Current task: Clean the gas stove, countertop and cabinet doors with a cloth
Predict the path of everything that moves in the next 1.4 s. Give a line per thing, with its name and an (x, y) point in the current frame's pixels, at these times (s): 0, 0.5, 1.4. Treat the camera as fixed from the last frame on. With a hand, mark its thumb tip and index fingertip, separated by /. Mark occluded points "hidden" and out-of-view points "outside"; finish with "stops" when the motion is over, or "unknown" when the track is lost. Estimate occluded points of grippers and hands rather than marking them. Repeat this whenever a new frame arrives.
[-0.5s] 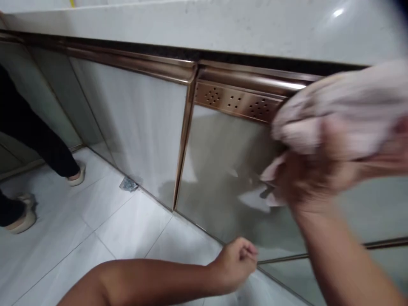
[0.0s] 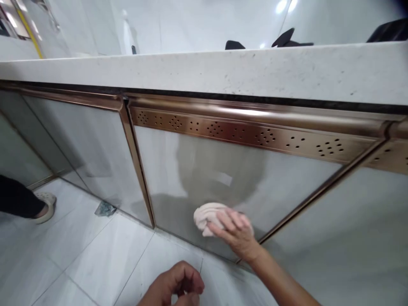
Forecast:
pale pink cloth: (217, 219) (239, 229) (283, 247)
left hand: (199, 299)/(196, 296) (215, 293)/(214, 289) (251, 237)/(263, 236)

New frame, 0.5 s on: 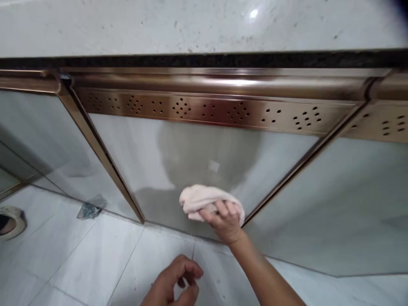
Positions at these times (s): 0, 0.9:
pale pink cloth: (223, 215) (265, 226)
left hand: (198, 286)/(197, 280) (235, 221)/(246, 218)

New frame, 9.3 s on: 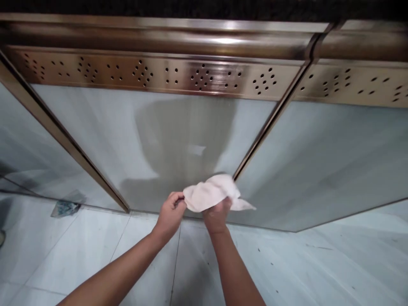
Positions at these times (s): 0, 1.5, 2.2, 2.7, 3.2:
pale pink cloth: (214, 194) (219, 134) (177, 205) (216, 207) (192, 218)
left hand: (184, 200)/(189, 197) (241, 165)/(230, 134) (176, 199)/(164, 190) (217, 195)/(225, 199) (201, 202)/(207, 207)
right hand: (203, 194)/(208, 187) (269, 160)/(290, 136) (256, 163)/(289, 140) (257, 163)/(292, 142) (193, 224)/(195, 198)

